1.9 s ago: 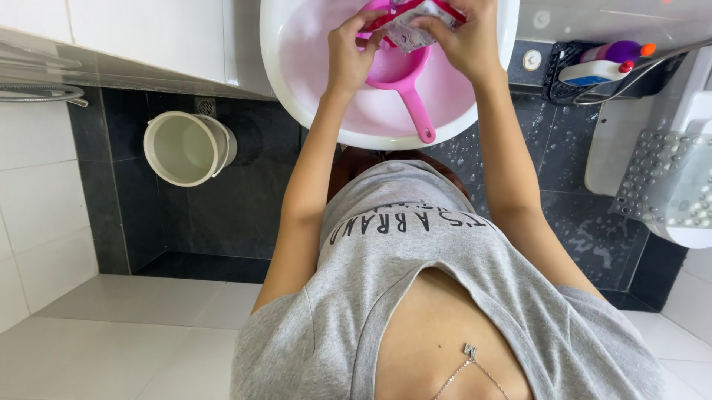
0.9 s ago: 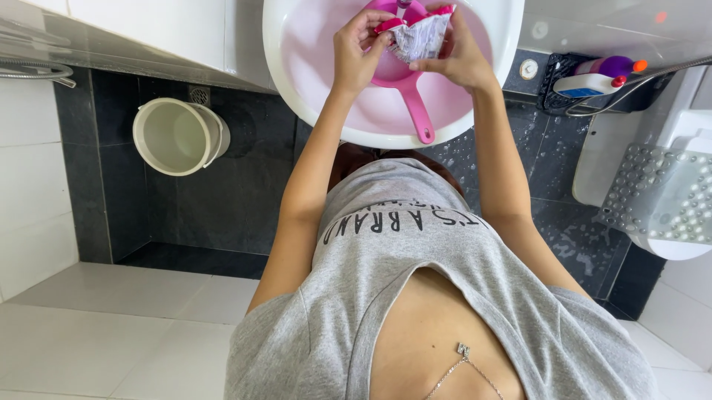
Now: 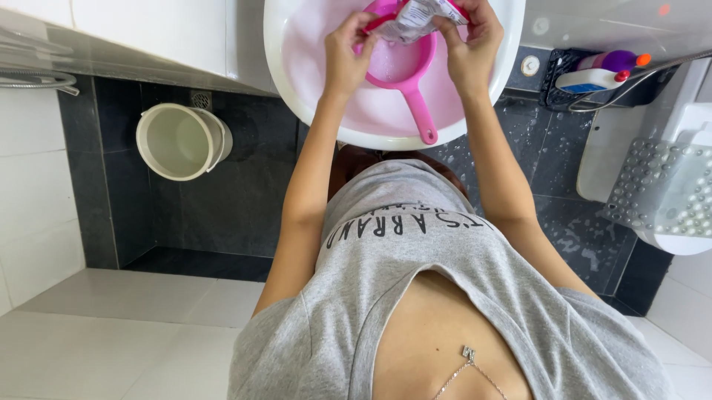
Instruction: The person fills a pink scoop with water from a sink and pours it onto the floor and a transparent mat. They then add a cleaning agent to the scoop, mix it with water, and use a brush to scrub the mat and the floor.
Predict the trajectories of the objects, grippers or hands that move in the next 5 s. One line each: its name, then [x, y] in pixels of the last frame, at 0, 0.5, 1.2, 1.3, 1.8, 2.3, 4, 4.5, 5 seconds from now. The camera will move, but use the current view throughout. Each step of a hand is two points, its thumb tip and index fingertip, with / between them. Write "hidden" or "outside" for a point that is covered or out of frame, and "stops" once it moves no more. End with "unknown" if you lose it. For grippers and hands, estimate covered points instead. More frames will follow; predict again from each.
pink and white detergent sachet: [416, 17] [411, 20] [407, 29] [409, 29] [411, 30] [426, 19] [450, 1] outside outside
left hand: [378, 33]/[379, 18] [391, 37]/[385, 19] [391, 37]/[393, 19] [390, 37]/[394, 20] [395, 36]/[391, 13] [397, 31]/outside [405, 15]/[394, 4] outside outside
right hand: [432, 21]/[444, 8] [426, 27]/[441, 8] [413, 41]/[423, 26] [419, 32]/[427, 21] [413, 44]/[425, 31] [419, 41]/[427, 19] [430, 22]/[438, 11] outside outside

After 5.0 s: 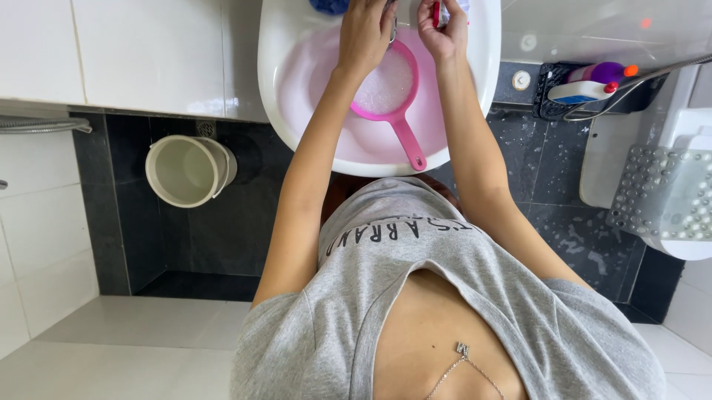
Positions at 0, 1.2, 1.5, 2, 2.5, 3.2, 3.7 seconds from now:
pink and white detergent sachet: [447, 10] [443, 33] stops
left hand: [395, 4]/outside [333, 76]/[332, 60] [341, 91]/[339, 75] stops

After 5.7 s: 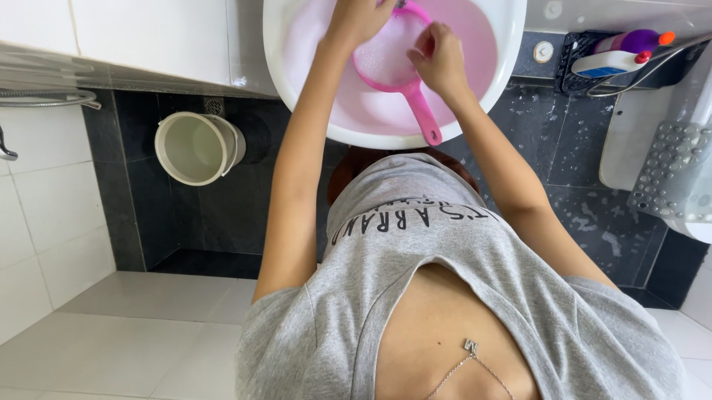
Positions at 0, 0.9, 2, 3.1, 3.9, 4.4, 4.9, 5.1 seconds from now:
pink plastic scoop: [393, 52] [379, 61] [588, 251] [567, 232] [517, 260] [484, 284] [417, 233] [412, 244]
left hand: [394, 1]/[386, 2] [351, 86]/[352, 85] [551, 266]/[551, 221] [561, 244]/[546, 239] [521, 264]/[505, 259] [483, 282]/[476, 268] [425, 237]/[416, 228] [416, 241]/[408, 229]
right hand: [412, 51]/[420, 46] [381, 94]/[377, 112] [555, 277]/[542, 283] [561, 235]/[556, 232] [512, 255]/[514, 249] [494, 278]/[496, 272] [413, 224]/[417, 219] [415, 234]/[419, 230]

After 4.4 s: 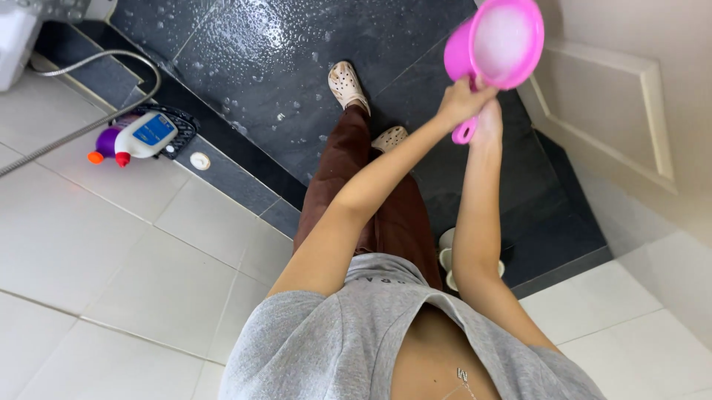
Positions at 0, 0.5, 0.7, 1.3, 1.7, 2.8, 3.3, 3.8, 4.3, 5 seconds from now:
pink plastic scoop: [497, 44] [474, 122] [493, 130] [493, 203] [494, 213] [477, 217] [456, 252] [415, 190] [385, 256] [392, 156]
left hand: [497, 85]/[480, 82] [472, 143]/[468, 147] [485, 155]/[474, 157] [485, 212]/[470, 210] [488, 220]/[473, 218] [476, 213]/[462, 206] [450, 238]/[446, 224] [386, 158]/[377, 150] [383, 239]/[385, 226] [413, 150]/[398, 142]
right hand: [481, 73]/[470, 65] [463, 140]/[454, 138] [476, 151]/[467, 149] [477, 203]/[473, 196] [474, 206]/[470, 199] [477, 215]/[467, 204] [463, 242]/[465, 235] [441, 259]/[444, 251] [382, 222]/[389, 215] [401, 118]/[395, 117]

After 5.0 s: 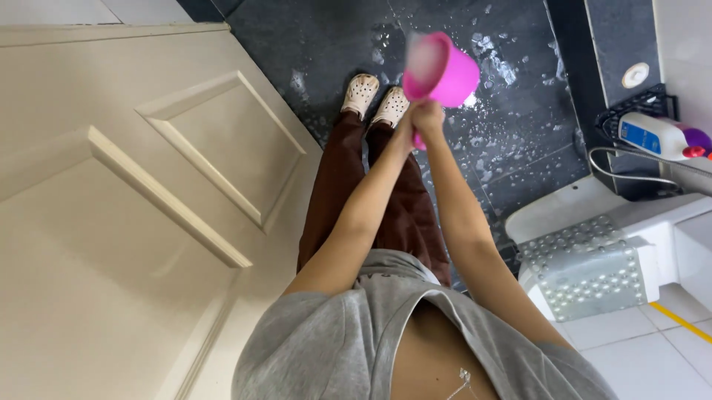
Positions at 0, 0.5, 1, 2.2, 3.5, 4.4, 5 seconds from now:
pink plastic scoop: [441, 71] [468, 47] [442, 52] outside outside outside outside
left hand: [424, 96]/[437, 108] [459, 92]/[452, 94] [438, 96]/[435, 102] outside/[583, 30] outside outside outside
right hand: [421, 107]/[424, 103] [445, 89]/[434, 88] [426, 98]/[418, 97] outside unknown

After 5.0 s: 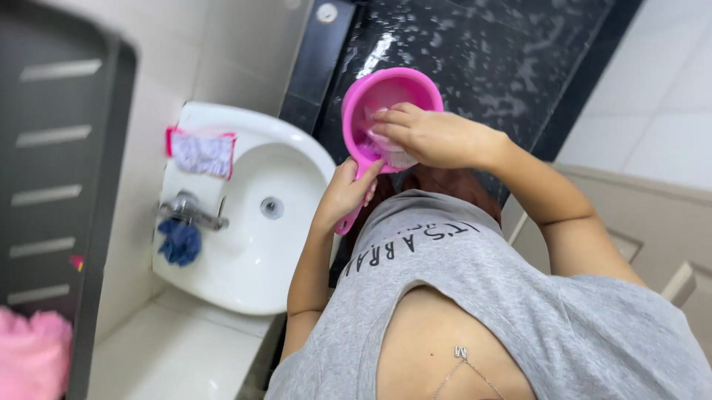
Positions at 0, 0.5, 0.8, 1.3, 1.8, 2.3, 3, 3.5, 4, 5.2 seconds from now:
pink plastic scoop: [389, 113] [543, 91] [630, 52] outside outside outside outside outside outside hidden
white scrub brush: [392, 142] [551, 95] [633, 35] outside outside outside outside outside outside outside
left hand: [380, 163]/[375, 183] [522, 125]/[509, 138] [608, 106]/[585, 106] outside outside outside outside outside unknown
right hand: [397, 146]/[375, 128] [563, 113]/[562, 95] [634, 54]/[640, 43] outside outside outside outside outside outside outside

